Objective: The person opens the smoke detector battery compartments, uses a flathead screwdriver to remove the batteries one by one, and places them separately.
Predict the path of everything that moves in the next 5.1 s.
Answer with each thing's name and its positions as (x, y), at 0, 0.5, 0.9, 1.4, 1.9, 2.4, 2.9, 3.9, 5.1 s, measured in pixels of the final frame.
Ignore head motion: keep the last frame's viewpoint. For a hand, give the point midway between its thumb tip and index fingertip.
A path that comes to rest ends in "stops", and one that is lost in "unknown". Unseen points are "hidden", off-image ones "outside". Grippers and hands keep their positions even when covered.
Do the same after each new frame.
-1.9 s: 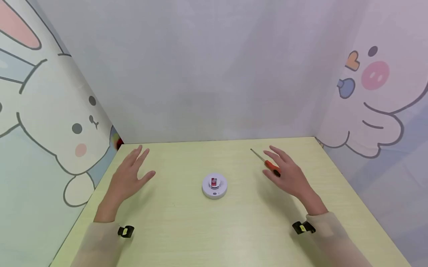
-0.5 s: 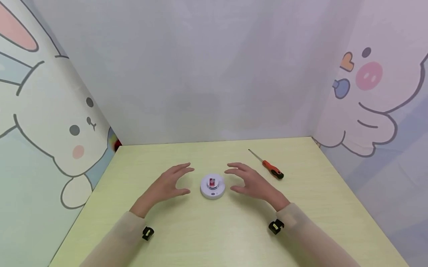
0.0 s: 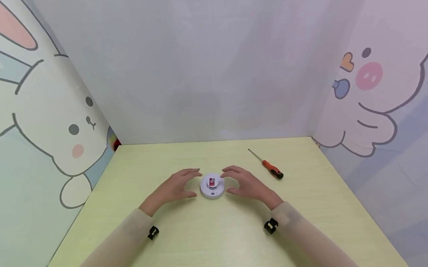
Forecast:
round white smoke detector: (213, 186) (213, 186) (212, 187) (212, 186) (212, 186) (212, 185) (212, 182) (213, 174) (217, 173)
left hand: (198, 188) (200, 192) (201, 193) (204, 193) (205, 192) (205, 190) (205, 187) (205, 177) (206, 169)
right hand: (224, 187) (223, 191) (221, 192) (220, 193) (220, 192) (220, 191) (220, 188) (221, 178) (225, 166)

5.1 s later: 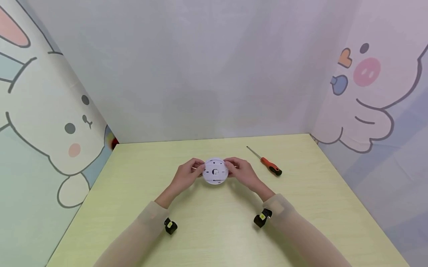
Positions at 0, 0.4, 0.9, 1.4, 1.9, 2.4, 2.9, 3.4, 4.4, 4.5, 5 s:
left hand: (205, 167) (205, 168) (205, 170) (206, 171) (206, 174) (206, 174) (205, 174) (205, 170) (211, 177) stops
right hand: (224, 164) (224, 166) (225, 168) (225, 170) (225, 171) (225, 171) (225, 170) (226, 168) (223, 171) stops

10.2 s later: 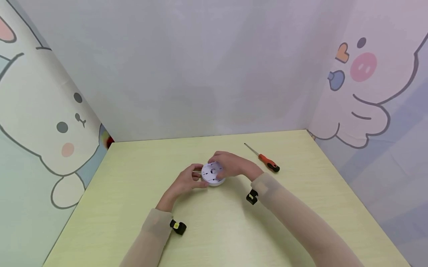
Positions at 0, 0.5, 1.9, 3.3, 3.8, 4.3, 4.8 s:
white plastic cover plate: (213, 172) (213, 172) (213, 171) (244, 155) (242, 156) stops
right hand: (212, 172) (212, 174) (212, 173) (249, 158) (246, 159) stops

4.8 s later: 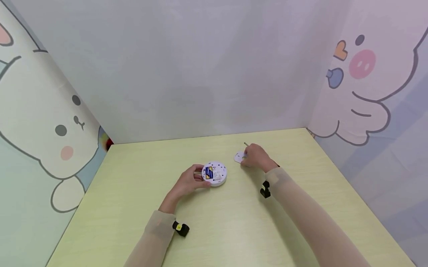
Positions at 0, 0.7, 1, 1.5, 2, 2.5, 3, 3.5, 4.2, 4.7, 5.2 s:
orange and black screwdriver: (246, 144) (246, 144) (246, 144) (246, 144) (246, 144) (246, 144) (260, 156) (259, 156) (259, 156) (259, 153) (254, 145)
right hand: (246, 160) (245, 154) (246, 152) (258, 146) (267, 147) (269, 152) (267, 157) (266, 158) (267, 161) (267, 157) (264, 152)

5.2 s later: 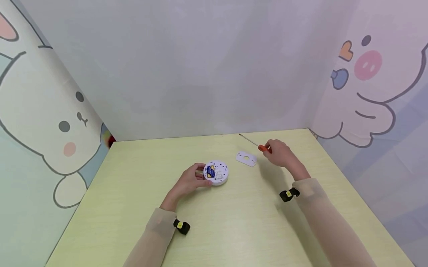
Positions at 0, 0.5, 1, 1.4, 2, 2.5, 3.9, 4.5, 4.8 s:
orange and black screwdriver: (261, 148) (258, 149) (248, 154) (245, 157) (247, 158) stops
right hand: (267, 152) (263, 152) (255, 158) (251, 161) (253, 162) stops

